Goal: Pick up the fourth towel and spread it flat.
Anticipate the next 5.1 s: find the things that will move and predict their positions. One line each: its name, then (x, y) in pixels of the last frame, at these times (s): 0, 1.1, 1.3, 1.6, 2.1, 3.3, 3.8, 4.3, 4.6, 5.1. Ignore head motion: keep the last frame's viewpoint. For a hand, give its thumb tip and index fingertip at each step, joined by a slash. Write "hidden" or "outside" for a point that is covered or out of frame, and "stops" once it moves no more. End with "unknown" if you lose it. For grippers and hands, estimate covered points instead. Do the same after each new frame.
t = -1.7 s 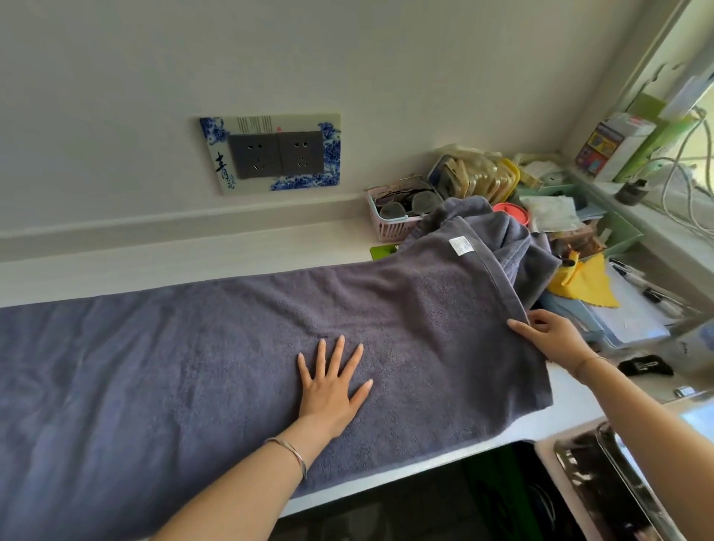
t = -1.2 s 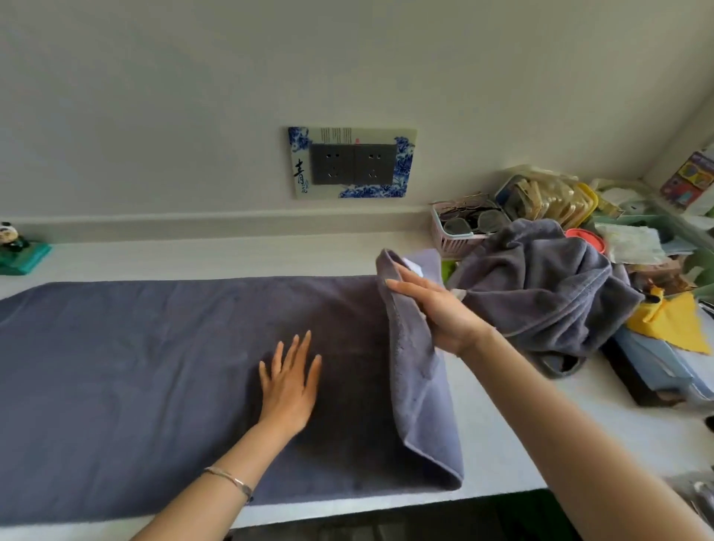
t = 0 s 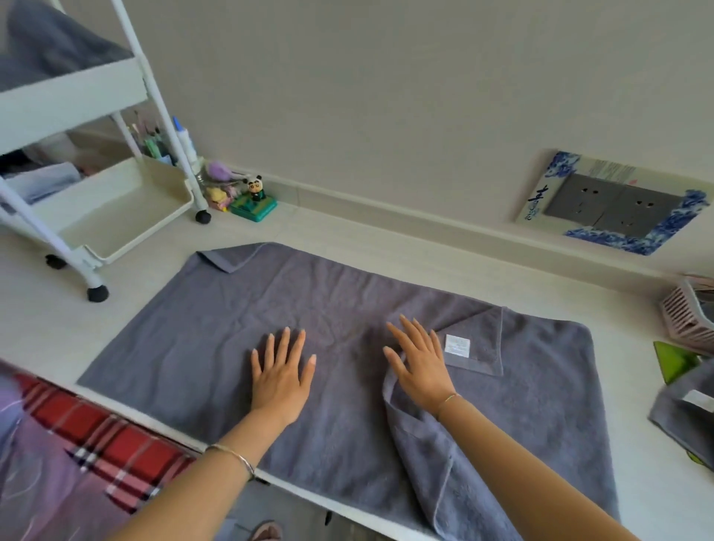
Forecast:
grey-purple towel: (340, 374) (340, 374) (340, 374) (340, 374) (336, 362) (387, 366) (274, 326) (293, 333) (247, 306) (263, 331)
left hand: (315, 356)/(300, 325) (250, 260)/(240, 240) (305, 274)/(306, 254) (397, 332)/(384, 311) (402, 388)/(385, 356) (377, 323)/(396, 304) (171, 271)/(200, 255) (159, 313)/(153, 316) (133, 292)/(147, 281) (136, 318)/(116, 327)
right hand: (391, 347)/(386, 322) (275, 269)/(289, 256) (329, 281)/(347, 265) (427, 326)/(445, 304) (465, 361)/(468, 333) (443, 190)/(446, 212) (268, 150)/(274, 166) (255, 244)/(267, 240) (242, 201)/(241, 202) (241, 241)/(250, 245)

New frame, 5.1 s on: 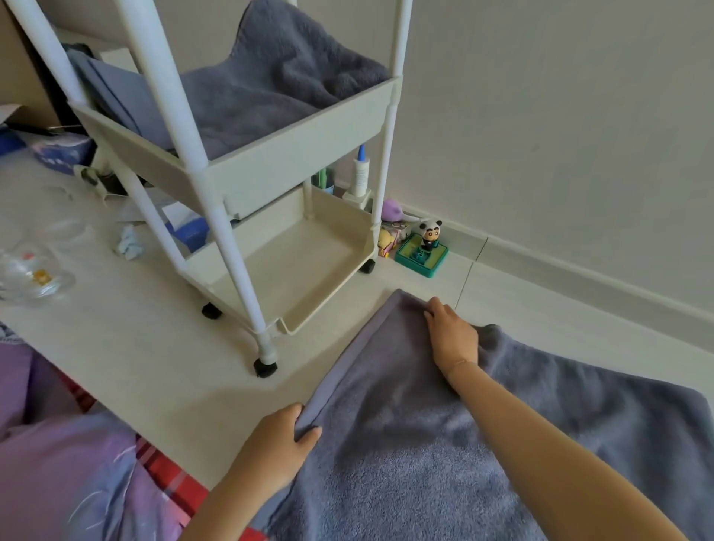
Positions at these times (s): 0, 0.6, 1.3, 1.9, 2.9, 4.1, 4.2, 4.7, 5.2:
grey-purple towel: (463, 446) (515, 478) (580, 529) outside (537, 496) (560, 510) (560, 510) (545, 494) (561, 510)
left hand: (321, 417)/(302, 431) (392, 402)/(378, 399) (384, 407)/(361, 418) (473, 473)/(463, 413) (493, 402)/(480, 362) (502, 395)/(481, 354) (568, 419)/(547, 374) outside/(682, 454) outside/(685, 455)
right hand: (427, 309)/(432, 313) (497, 324)/(501, 328) (487, 441)/(489, 415) (528, 505)/(530, 457) (544, 352)/(550, 349) outside outside outside outside

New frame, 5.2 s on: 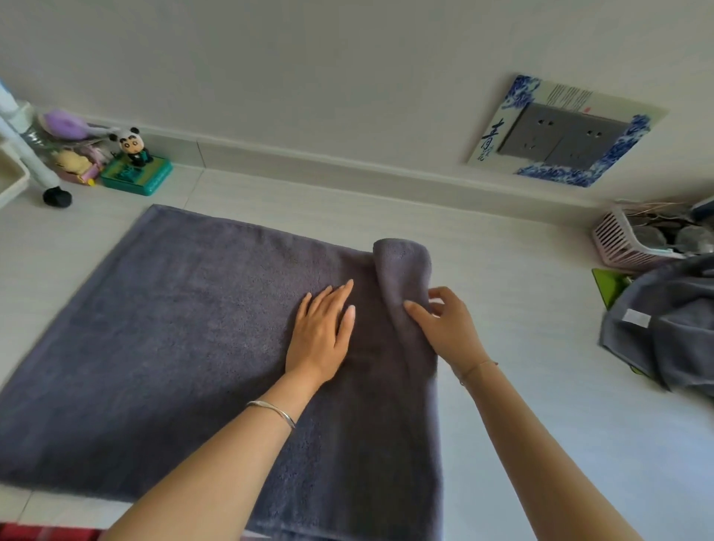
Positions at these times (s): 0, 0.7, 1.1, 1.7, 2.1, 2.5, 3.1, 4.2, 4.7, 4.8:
grey-purple towel: (245, 357) (231, 362) (237, 358) (266, 346) (263, 345) (267, 350) (249, 362) (257, 335) (269, 340) (269, 340)
left hand: (352, 306)/(350, 280) (331, 298)/(341, 287) (341, 302)/(344, 284) (384, 295)/(374, 267) (385, 295)/(374, 265) (382, 295)/(375, 265) (343, 388)/(347, 351) (368, 350)/(363, 313) (375, 365)/(374, 330) (384, 396)/(380, 358)
right hand: (406, 301)/(415, 298) (351, 303)/(359, 298) (439, 319)/(445, 318) (424, 270)/(428, 278) (422, 264)/(423, 250) (439, 304)/(447, 280) (416, 416)/(418, 444) (404, 476)/(411, 439) (458, 468)/(460, 432) (421, 427)/(430, 386)

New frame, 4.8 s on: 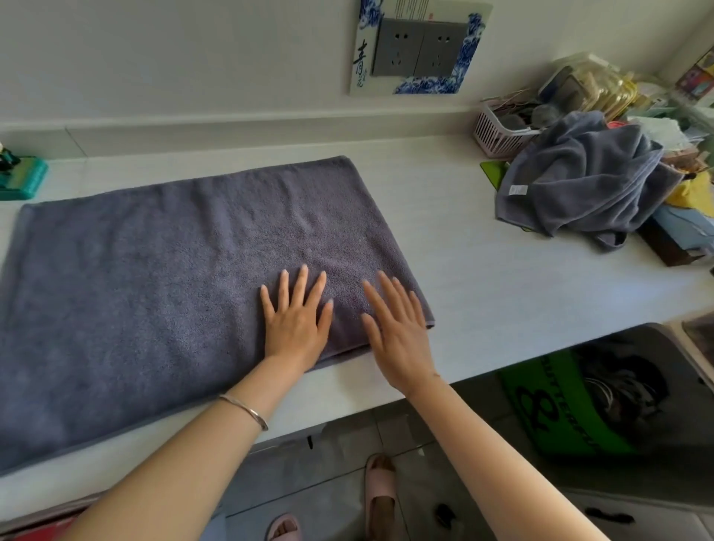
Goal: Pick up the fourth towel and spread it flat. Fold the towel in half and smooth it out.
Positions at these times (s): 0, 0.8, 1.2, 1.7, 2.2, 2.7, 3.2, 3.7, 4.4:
grey-purple towel: (206, 290) (206, 290) (206, 290) (282, 288) (277, 274) (189, 312) (195, 308) (210, 314) (217, 303)
left hand: (331, 304)/(322, 280) (269, 258)/(253, 230) (285, 258)/(268, 231) (341, 274)/(319, 254) (232, 276)/(209, 252) (55, 299)/(106, 284) (85, 327)/(89, 323) (123, 287)/(98, 257) (166, 224)/(162, 201)
right hand: (365, 311)/(366, 281) (305, 241)/(307, 215) (379, 242)/(391, 218) (428, 239)/(441, 254) (401, 191)/(387, 199) (117, 242)/(131, 266) (118, 296)/(112, 294) (197, 231)/(225, 236) (185, 213)/(186, 196)

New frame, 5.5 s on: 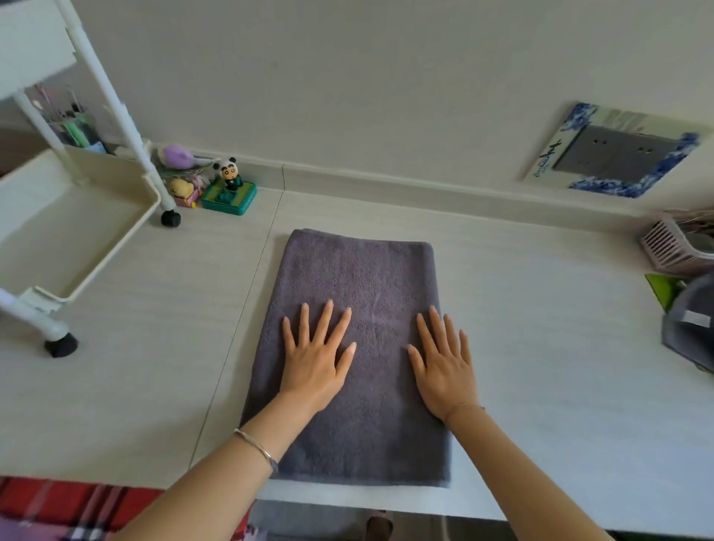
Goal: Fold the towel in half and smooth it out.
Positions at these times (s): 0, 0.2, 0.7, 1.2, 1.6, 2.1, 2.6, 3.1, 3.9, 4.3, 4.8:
grey-purple towel: (355, 351) (355, 351) (355, 351) (355, 341) (357, 341) (375, 348) (375, 361) (372, 361) (374, 367) stops
left hand: (351, 339)/(343, 312) (358, 415)/(359, 374) (340, 489)/(353, 420) (325, 444)/(361, 405) (291, 414)/(314, 395) (298, 302)/(291, 299) (296, 341)/(285, 348) (292, 346)/(281, 353) (369, 344)/(361, 307) (358, 327)/(326, 294) (322, 344)/(272, 339)
right hand: (414, 344)/(423, 312) (392, 399)/(392, 365) (391, 483)/(388, 430) (396, 480)/(396, 422) (435, 440)/(427, 432) (453, 314)/(448, 318) (448, 370)/(450, 377) (442, 361)/(458, 384) (390, 355)/(401, 316) (416, 349)/(445, 315) (450, 368)/(476, 359)

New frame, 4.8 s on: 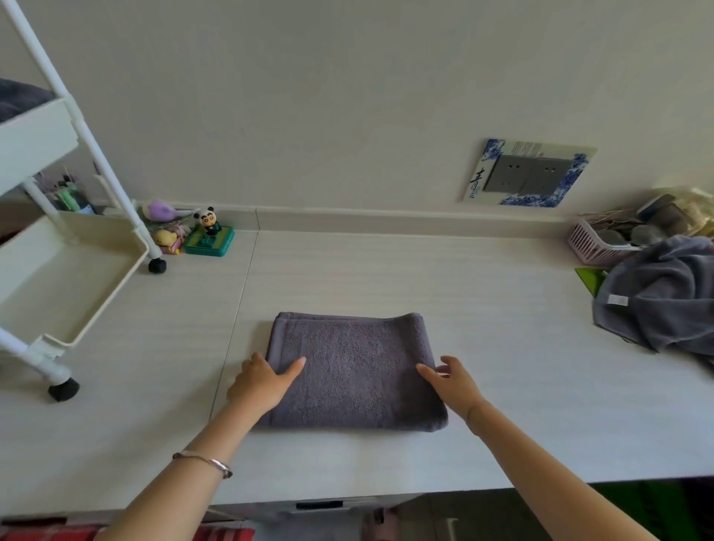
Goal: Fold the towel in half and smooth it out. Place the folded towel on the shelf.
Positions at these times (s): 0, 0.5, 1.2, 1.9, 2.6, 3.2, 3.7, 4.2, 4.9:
grey-purple towel: (351, 371) (342, 362) (86, 131) outside outside outside outside outside outside
left hand: (304, 356)/(260, 360) (292, 339)/(285, 341) outside outside outside outside outside outside outside
right hand: (416, 363)/(439, 355) (405, 351)/(403, 359) (208, 73)/(210, 121) (40, 5)/(54, 23) outside outside outside outside outside

